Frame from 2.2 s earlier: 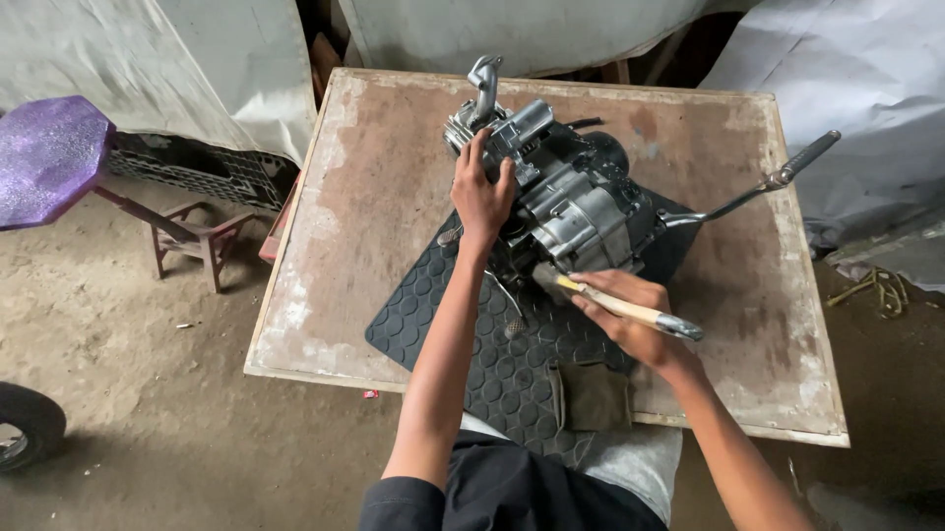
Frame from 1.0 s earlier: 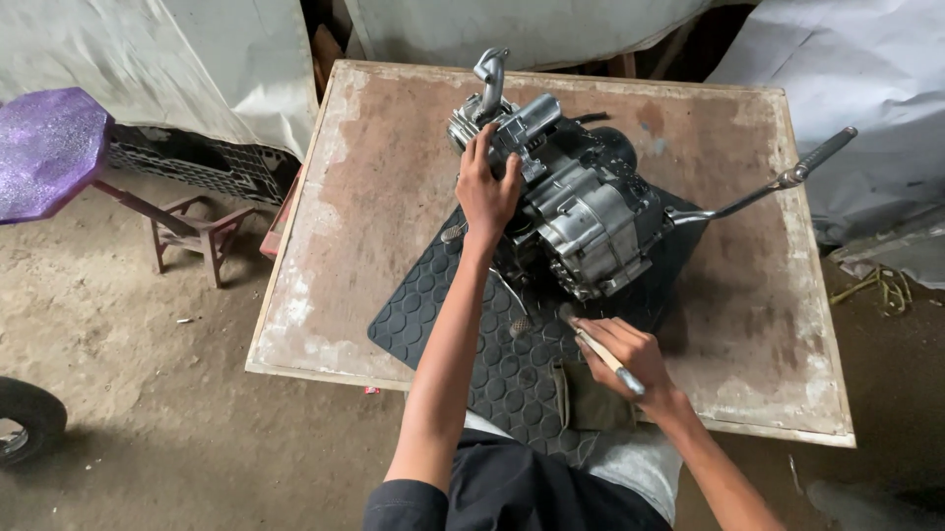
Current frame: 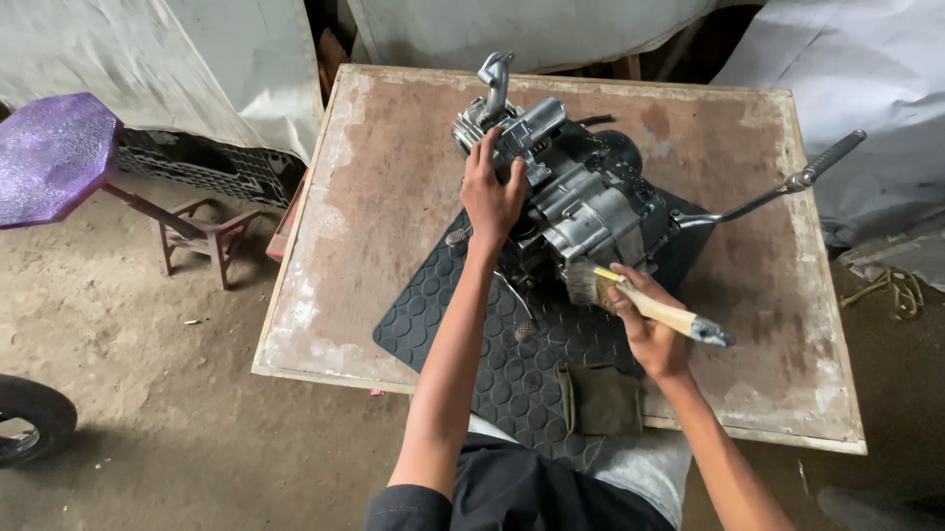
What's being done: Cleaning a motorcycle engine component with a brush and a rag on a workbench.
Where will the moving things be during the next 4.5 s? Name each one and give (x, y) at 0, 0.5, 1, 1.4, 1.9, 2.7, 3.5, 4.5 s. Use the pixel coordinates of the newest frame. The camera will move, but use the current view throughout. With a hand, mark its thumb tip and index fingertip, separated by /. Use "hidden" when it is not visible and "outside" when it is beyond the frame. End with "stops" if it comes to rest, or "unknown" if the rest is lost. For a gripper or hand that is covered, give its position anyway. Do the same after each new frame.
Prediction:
wooden-handled paintbrush: (645, 304) (583, 355) (618, 322) (622, 346) (631, 345) (623, 345) (626, 347) (626, 309)
right hand: (606, 294)/(609, 272) (566, 336)/(559, 319) (578, 301)/(581, 284) (597, 331)/(595, 316) (600, 320)/(599, 303) (595, 331)/(592, 312) (599, 333)/(597, 319) (592, 286)/(593, 269)

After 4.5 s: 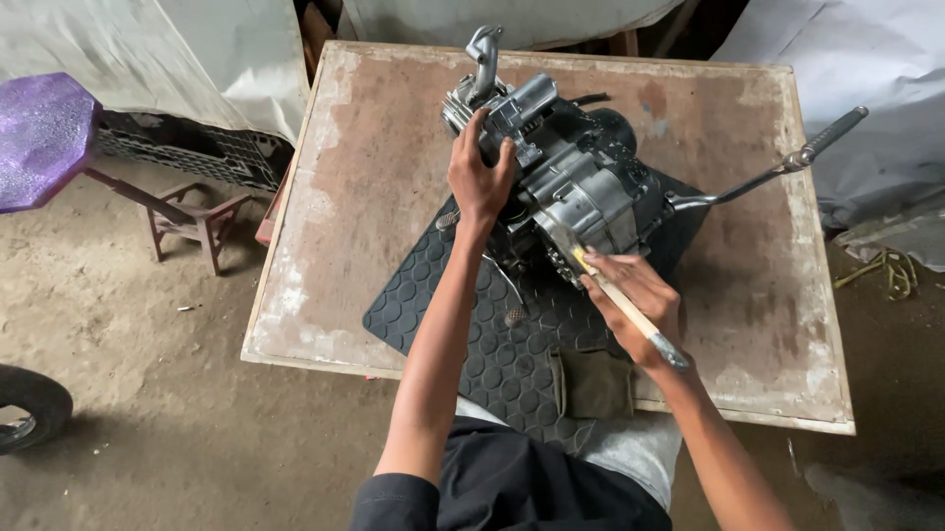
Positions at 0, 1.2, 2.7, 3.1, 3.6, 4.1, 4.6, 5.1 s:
wooden-handled paintbrush: (617, 296) (617, 334) (629, 327) (619, 291) (622, 318) (630, 315) (617, 303) (629, 335)
right hand: (583, 273)/(584, 255) (586, 316)/(589, 300) (596, 314)/(596, 296) (575, 273)/(576, 256) (588, 301)/(587, 287) (597, 301)/(598, 285) (573, 277)/(575, 263) (596, 319)/(598, 306)

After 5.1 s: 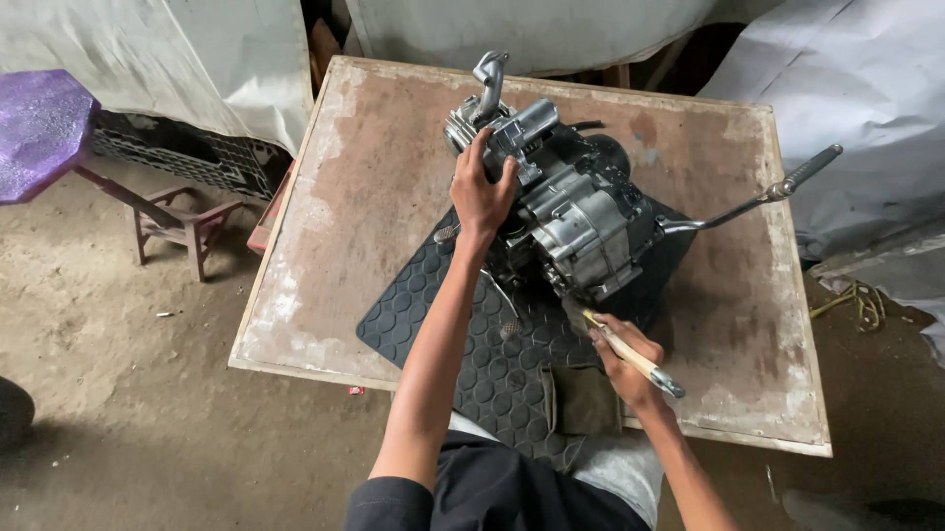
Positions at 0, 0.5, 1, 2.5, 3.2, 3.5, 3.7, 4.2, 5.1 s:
wooden-handled paintbrush: (622, 348) (618, 312) (610, 331) (624, 345) (624, 332) (605, 335) (610, 314) (627, 337) (616, 340)
right hand: (590, 332)/(593, 319) (580, 294)/(584, 277) (577, 317)/(577, 303) (589, 334)/(589, 320) (586, 318)/(585, 304) (575, 319)/(570, 306) (573, 296)/(568, 282) (593, 328)/(594, 315) (588, 324)/(588, 312)

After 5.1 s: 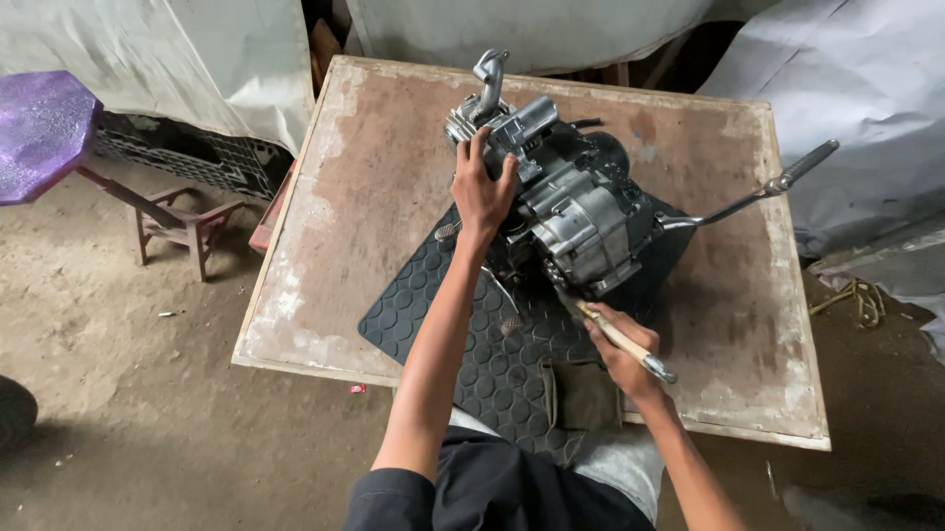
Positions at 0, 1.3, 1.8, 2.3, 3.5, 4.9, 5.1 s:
wooden-handled paintbrush: (614, 335) (619, 289) (634, 328) (614, 300) (621, 325) (665, 273) (642, 289)
right hand: (586, 320)/(587, 308) (576, 267)/(578, 255) (595, 313)/(597, 302) (572, 282)/(572, 267) (582, 310)/(581, 291) (628, 251)/(636, 234) (616, 260)/(622, 242)

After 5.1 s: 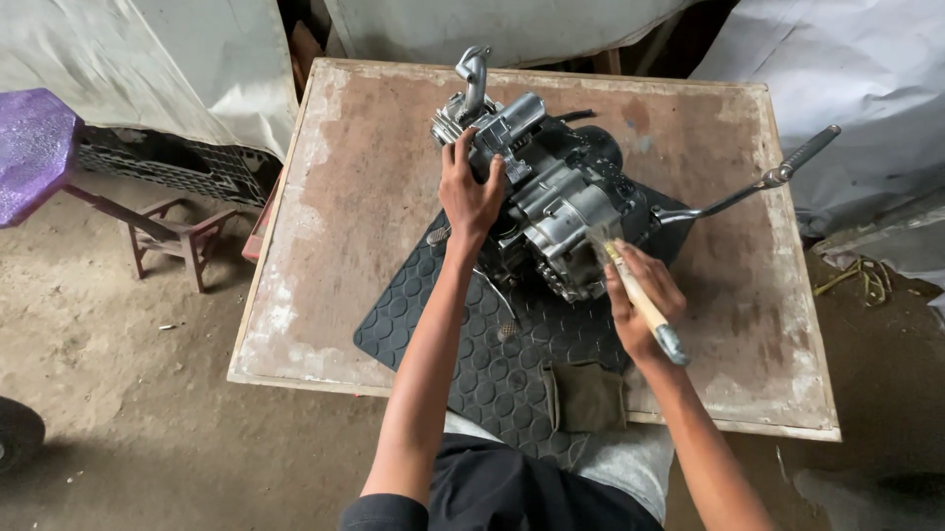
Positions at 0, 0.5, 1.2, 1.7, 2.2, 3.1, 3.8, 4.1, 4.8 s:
wooden-handled paintbrush: (635, 292) (616, 331) (630, 264) (691, 231) (652, 268) (703, 241) (640, 272) (634, 291) (662, 258)
left hand: (500, 159)/(477, 127) (515, 166)/(486, 115) (517, 129)/(498, 110) stops
right hand: (608, 263)/(613, 245) (567, 304)/(572, 285) (606, 242)/(615, 215) (634, 218)/(646, 197) (615, 272)/(606, 245) (657, 215)/(674, 208) (617, 249)/(626, 227) (584, 276)/(589, 258) (640, 241)/(651, 213)

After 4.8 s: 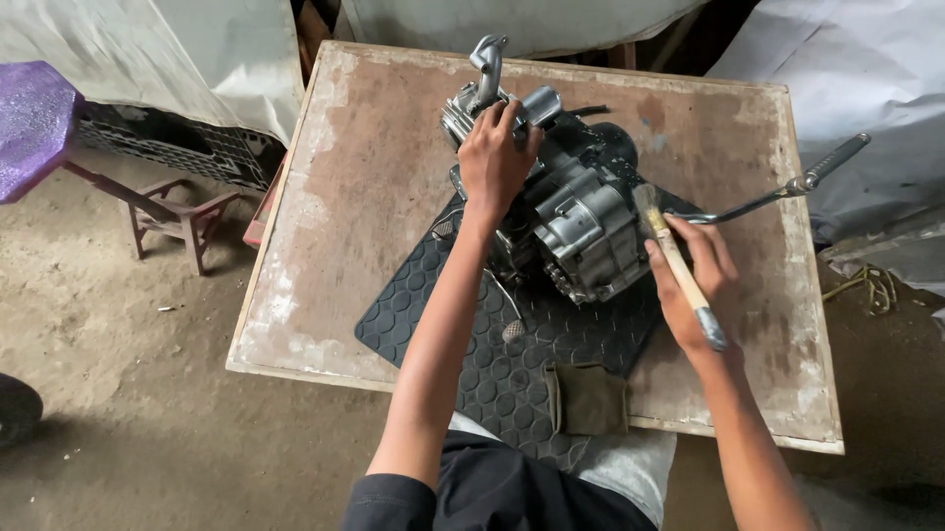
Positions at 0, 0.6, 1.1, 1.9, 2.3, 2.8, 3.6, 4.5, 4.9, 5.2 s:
wooden-handled paintbrush: (678, 265) (683, 263) (651, 292) (621, 277) (636, 285) (587, 326) (655, 260) (560, 341) (655, 258) (566, 327)
left hand: (532, 126)/(513, 102) (525, 130)/(513, 107) (522, 129)/(511, 108) (520, 132)/(509, 102) (521, 129)/(509, 104) (518, 133)/(507, 102) stops
right hand: (655, 247)/(668, 218) (654, 240)/(670, 215) (621, 263)/(633, 240) (607, 253)/(616, 232) (618, 253)/(628, 226) (567, 303)/(573, 276) (633, 240)/(640, 214) (519, 327)/(523, 306) (638, 258)/(652, 234) (543, 324)/(545, 302)

